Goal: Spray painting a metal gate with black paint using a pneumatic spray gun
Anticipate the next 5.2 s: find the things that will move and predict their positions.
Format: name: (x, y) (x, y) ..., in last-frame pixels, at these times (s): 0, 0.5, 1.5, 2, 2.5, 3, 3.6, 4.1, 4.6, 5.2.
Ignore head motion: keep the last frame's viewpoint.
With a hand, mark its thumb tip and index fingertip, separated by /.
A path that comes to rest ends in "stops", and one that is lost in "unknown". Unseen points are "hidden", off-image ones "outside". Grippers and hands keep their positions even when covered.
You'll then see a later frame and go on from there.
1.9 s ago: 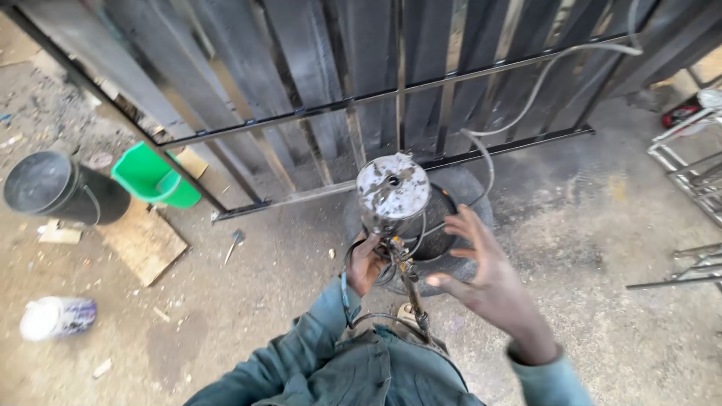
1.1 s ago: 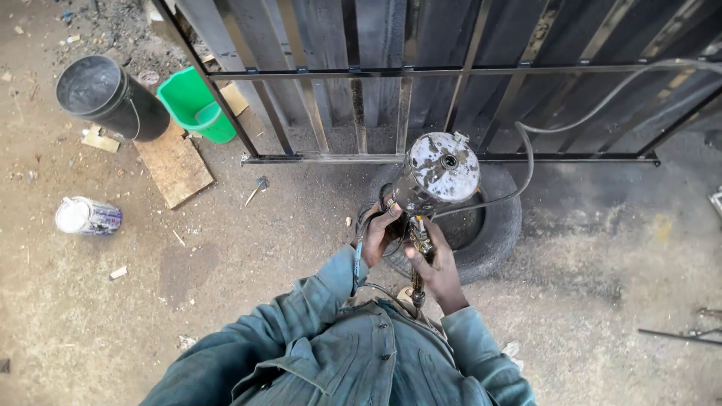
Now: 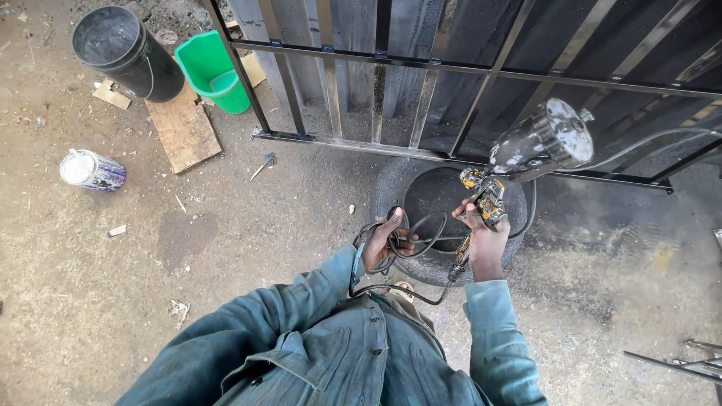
paint-stained pneumatic spray gun with cup: (517, 158) (511, 106) (465, 101) (445, 134) (440, 154) (456, 110) (443, 142) (436, 161) (409, 168) (403, 153)
coiled black air hose: (400, 239) (399, 239) (350, 170) (343, 172) (355, 185) (361, 183) (372, 217) (390, 235) (388, 247) (392, 243)
left hand: (400, 212)/(404, 215) (410, 222)/(411, 224) (354, 159)/(363, 173) (347, 173)/(352, 178) (358, 187)/(362, 194) (363, 181)/(370, 188) (372, 212)/(380, 215) (402, 247)/(398, 240) (398, 253)/(395, 249) (394, 252)/(394, 248)
right hand: (471, 205)/(475, 200) (474, 150)/(471, 151) (433, 120)/(433, 118) (423, 141)/(419, 140) (420, 160)/(417, 160) (431, 126)/(433, 124) (422, 167)/(432, 167) (423, 173)/(426, 172) (424, 190)/(423, 173) (418, 175)/(421, 152)

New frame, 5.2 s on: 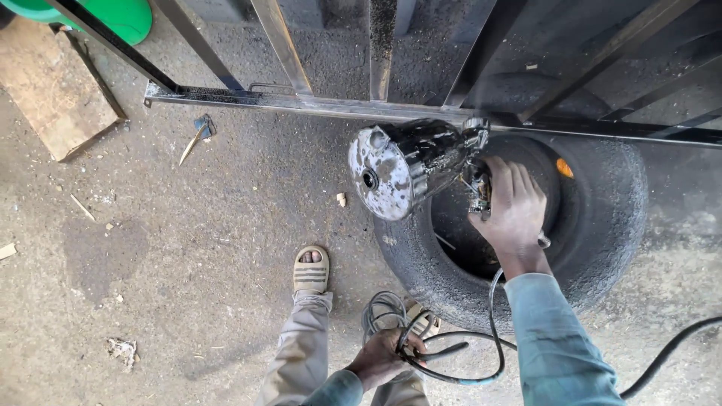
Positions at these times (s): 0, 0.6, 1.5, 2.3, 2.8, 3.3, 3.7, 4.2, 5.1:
paint-stained pneumatic spray gun with cup: (442, 158) (428, 161) (428, 117) (400, 109) (504, 82) (559, 40) (496, 100) (463, 120) (330, 145)
coiled black air hose: (417, 341) (414, 345) (407, 334) (361, 298) (377, 300) (396, 287) (386, 285) (373, 288) (345, 296)
left hand: (423, 363)/(422, 354) (420, 364)/(417, 355) (414, 355)/(407, 345) (354, 307)/(358, 298) (378, 310)/(376, 307) (394, 296)/(393, 289) (385, 292)/(383, 287) (367, 297)/(368, 290) (334, 298)/(340, 289)
right hand: (475, 208)/(490, 163) (464, 208)/(464, 174) (467, 183)/(477, 134) (440, 180)/(446, 131) (517, 163)/(554, 119) (573, 133)/(615, 77) (504, 173)/(539, 134) (472, 182)/(492, 151) (368, 197)/(368, 159)

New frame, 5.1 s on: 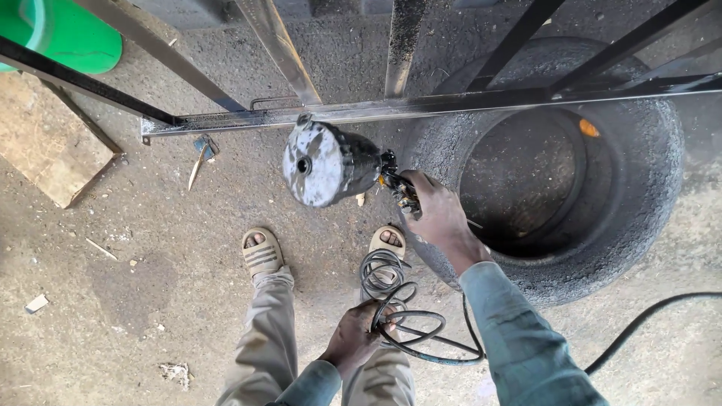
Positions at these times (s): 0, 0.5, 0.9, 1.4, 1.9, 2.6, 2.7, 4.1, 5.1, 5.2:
paint-stained pneumatic spray gun with cup: (359, 166) (451, 127) (372, 141) (368, 164) (365, 163) (397, 165) (403, 176) (285, 111) (257, 158) (237, 163)
coiled black air hose: (402, 318) (402, 310) (382, 308) (370, 305) (359, 313) (371, 310) (371, 311) (279, 314) (305, 318) (307, 320)
left hand: (391, 322)/(394, 310) (391, 317)/(393, 302) (378, 321)/(378, 313) (366, 314)/(363, 306) (360, 322)/(362, 308) (370, 322)/(367, 313) (370, 322)/(367, 312) (273, 326)/(272, 319) (300, 334)/(302, 319) (303, 334)/(303, 319)
right hand: (408, 215)/(402, 175) (480, 186)/(490, 157) (437, 190)/(431, 142) (418, 194)/(417, 154) (402, 210)/(409, 165) (443, 209)/(452, 158) (448, 180)/(463, 156) (328, 188)/(331, 138) (310, 214)/(307, 160) (298, 214)/(287, 159)

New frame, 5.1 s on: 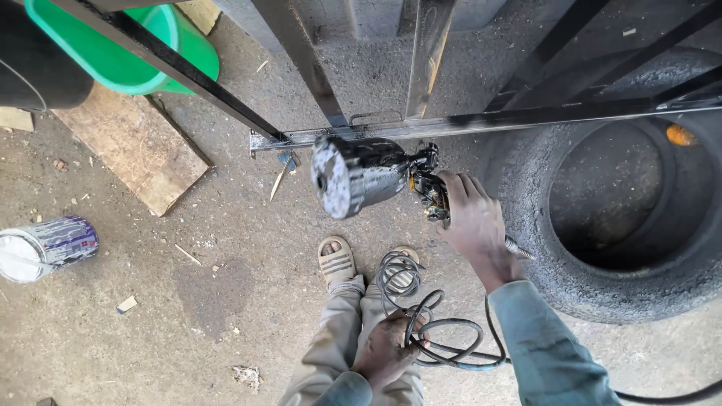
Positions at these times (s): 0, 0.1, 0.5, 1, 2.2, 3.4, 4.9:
paint-stained pneumatic spray gun with cup: (389, 171) (386, 177) (397, 203) (377, 195) (410, 199) (441, 166) (499, 167)
coiled black air hose: (429, 325) (432, 326) (435, 319) (428, 327) (433, 319) (437, 328) (450, 321)
left hand: (425, 340)/(426, 326) (430, 340)/(427, 325) (434, 334)/(430, 325) (427, 338)/(426, 329) (435, 330)/(431, 322) (437, 337)/(433, 329) (447, 332)/(443, 326)
right hand: (436, 224)/(441, 173) (437, 224)/(444, 172) (456, 189)/(465, 176) (428, 228)/(426, 186) (453, 230)/(460, 185) (479, 218)/(473, 186) (528, 221)/(533, 192)

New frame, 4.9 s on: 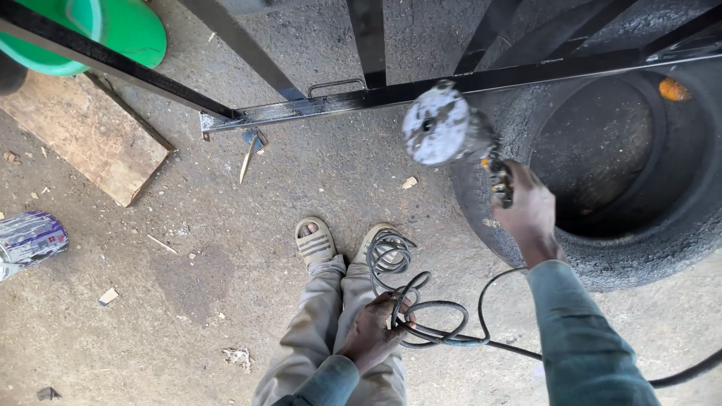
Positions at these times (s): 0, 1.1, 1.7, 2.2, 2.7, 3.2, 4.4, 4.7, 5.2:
paint-stained pneumatic spray gun with cup: (468, 138) (520, 141) (334, 170) (245, 188) (218, 180) (306, 158) (329, 174) (378, 156) (318, 175)
coiled black air hose: (415, 307) (437, 302) (371, 312) (302, 319) (298, 315) (316, 310) (316, 309) (314, 311) (307, 311)
left hand: (412, 319)/(408, 312) (435, 317)/(434, 305) (373, 335)/(375, 330) (306, 358)/(304, 348) (307, 352)/(307, 350) (321, 340)/(320, 332) (324, 339)/(318, 333) (320, 341)/(317, 334) (314, 343)/(310, 338)
right hand: (500, 196)/(505, 163) (538, 196)/(549, 162) (376, 218)/(368, 178) (289, 229)/(278, 187) (267, 219)/(252, 184) (342, 213)/(335, 172) (363, 211)/(358, 179) (396, 209)/(407, 179) (346, 218)/(348, 186)

